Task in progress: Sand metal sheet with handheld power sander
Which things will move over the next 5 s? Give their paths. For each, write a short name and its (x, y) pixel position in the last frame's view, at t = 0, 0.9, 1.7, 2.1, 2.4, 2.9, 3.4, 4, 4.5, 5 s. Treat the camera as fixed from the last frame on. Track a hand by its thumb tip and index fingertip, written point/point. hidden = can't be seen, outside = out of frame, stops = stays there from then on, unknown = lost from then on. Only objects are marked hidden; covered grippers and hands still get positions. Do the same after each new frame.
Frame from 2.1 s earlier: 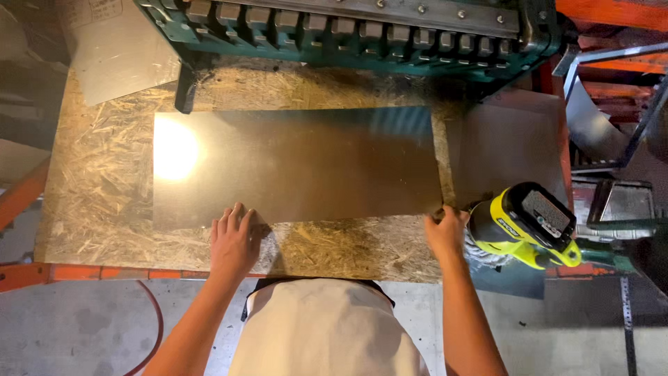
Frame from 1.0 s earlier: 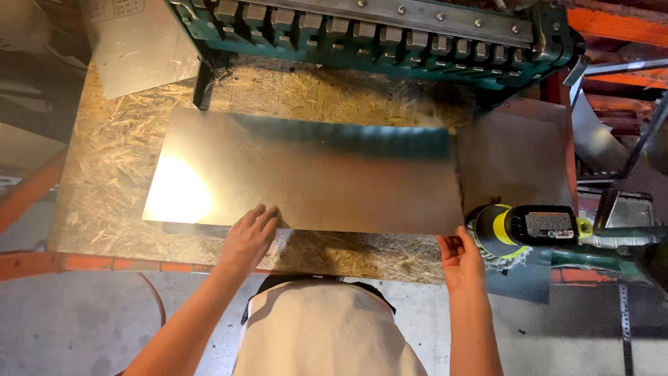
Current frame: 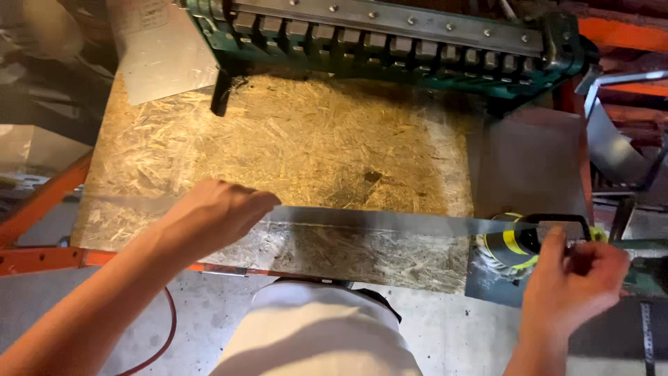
long rectangular metal sheet: (318, 218) (318, 184) (314, 177) (315, 186) (305, 182) stops
yellow-green cordless power sander: (530, 239) (530, 239) (530, 239) (530, 239) (530, 239) (530, 239) (539, 237) (507, 221) (448, 207) (449, 207)
left hand: (262, 205)/(261, 214) (312, 219)/(301, 211) (306, 226)/(291, 220) (311, 228)/(301, 221) (293, 215)/(291, 198) (293, 223)/(288, 197) (292, 222)/(288, 196) (291, 222)/(286, 195) (269, 220)/(270, 199) (234, 214)/(226, 191)
right hand: (565, 237)/(576, 256) (366, 161)/(368, 156) (336, 153)/(350, 130) (340, 158)/(348, 136) (360, 212)/(363, 202) (602, 275)/(619, 247) (607, 257)/(592, 258) (547, 260)/(515, 263) (448, 245)/(452, 231) (450, 242)/(451, 236)

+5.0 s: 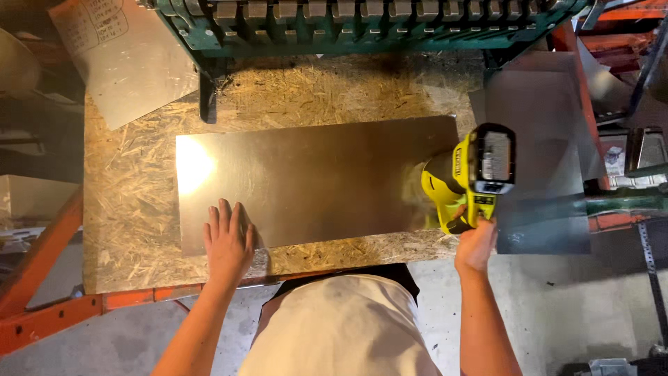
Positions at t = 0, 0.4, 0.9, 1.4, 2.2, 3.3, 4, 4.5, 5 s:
yellow-green cordless power sander: (470, 175) (466, 167) (467, 157) (469, 132) (457, 116) (458, 167) (459, 186) (446, 191) (439, 189)
right hand: (478, 210)/(476, 204) (479, 194)/(483, 200) (477, 182)/(461, 197) (477, 153)/(467, 166) (468, 134)/(459, 149) (473, 193)/(461, 211) (478, 214)/(465, 230) (469, 218)/(459, 229) (456, 218)/(447, 227)

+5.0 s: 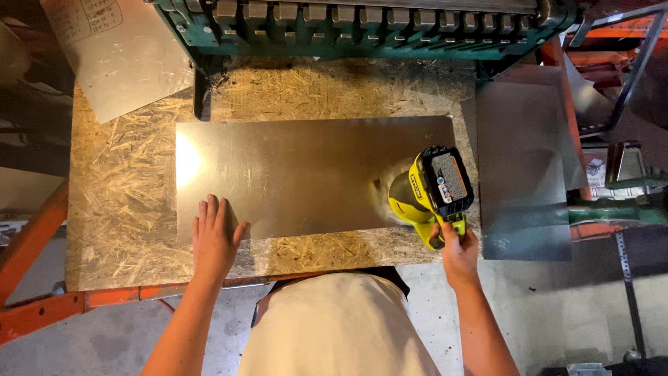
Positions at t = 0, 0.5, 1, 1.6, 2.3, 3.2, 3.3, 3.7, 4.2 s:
yellow-green cordless power sander: (431, 193) (428, 155) (397, 120) (395, 138) (403, 168) (376, 191) (373, 190) (377, 167) (374, 127)
right hand: (447, 222)/(438, 231) (442, 177)/(434, 187) (413, 142)/(409, 155) (404, 166)/(400, 176) (415, 193)/(411, 205) (389, 221)/(389, 234) (384, 224)/(389, 236) (390, 197)/(388, 208) (383, 149)/(383, 163)

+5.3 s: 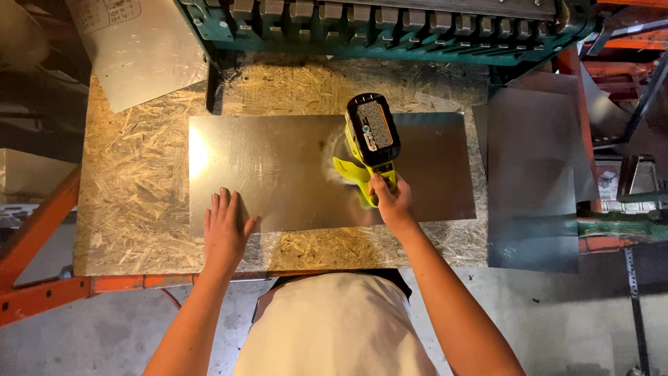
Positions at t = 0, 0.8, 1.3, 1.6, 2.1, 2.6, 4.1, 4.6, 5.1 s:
yellow-green cordless power sander: (365, 145) (355, 179) (331, 190) (323, 180) (330, 146) (318, 120) (303, 169) (286, 189) (258, 176)
left hand: (258, 218)/(235, 193) (258, 217)/(235, 192) (257, 217)/(235, 192) (257, 218)/(235, 192) (258, 218)/(236, 192) (260, 219)/(236, 193) (228, 243)/(217, 224) (227, 248)/(216, 230) (229, 254)/(217, 233)
right hand: (371, 172)/(371, 187) (365, 210)/(367, 230) (350, 226)/(354, 237) (340, 217)/(342, 223) (340, 175)/(343, 193) (328, 144)/(331, 170) (320, 192)/(327, 213) (312, 222)/(316, 224) (279, 201)/(298, 223)

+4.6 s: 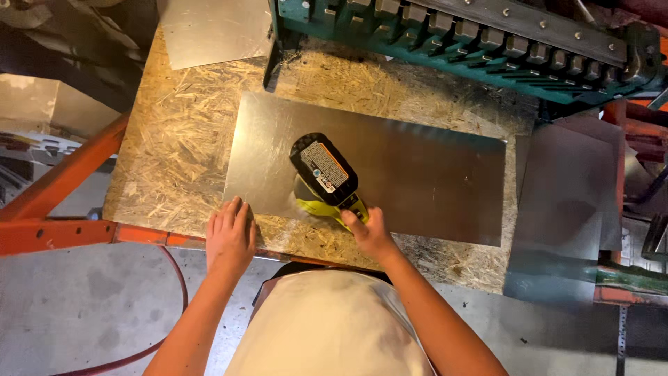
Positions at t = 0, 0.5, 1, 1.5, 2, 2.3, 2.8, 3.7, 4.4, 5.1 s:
yellow-green cordless power sander: (324, 178) (306, 159) (306, 125) (307, 102) (284, 114) (287, 139) (280, 169) (248, 153) (256, 109) (280, 122)
left hand: (254, 224)/(248, 204) (256, 230)/(248, 206) (258, 231)/(251, 206) (257, 232)/(251, 207) (258, 233)/(251, 208) (259, 233)/(254, 208) (251, 231)/(245, 210) (244, 237)/(238, 212) (251, 236)/(239, 210) (256, 228)/(246, 209)
right hand: (344, 215)/(345, 218) (323, 187)/(334, 213) (324, 152)/(330, 174) (318, 128)/(325, 155) (299, 141)/(309, 165) (304, 170)/(318, 192) (301, 195)/(325, 216) (272, 181)/(285, 197) (276, 132)/(293, 145) (298, 149)/(318, 172)

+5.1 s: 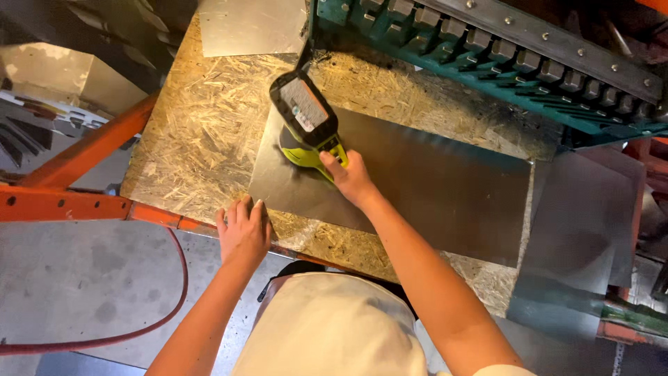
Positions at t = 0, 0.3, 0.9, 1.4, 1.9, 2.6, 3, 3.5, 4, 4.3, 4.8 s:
yellow-green cordless power sander: (306, 121) (314, 135) (301, 169) (316, 165) (321, 145) (346, 107) (356, 119) (353, 156) (357, 176) (360, 188) (383, 181)
left hand: (267, 223)/(260, 203) (269, 222)/(263, 200) (271, 224)/(264, 200) (273, 225)/(271, 196) (274, 226)/(271, 197) (274, 228)/(271, 197) (274, 229)/(272, 198) (276, 216)/(269, 196) (297, 206)/(288, 179) stops
right hand: (320, 149)/(336, 175) (328, 164)/(342, 189) (325, 198)/(323, 200) (337, 195)/(350, 218) (335, 176)/(355, 196) (359, 132)/(360, 154) (367, 145)/(371, 170) (366, 186)/(369, 207) (369, 206)/(378, 226) (377, 219)/(373, 227) (396, 213)/(393, 229)

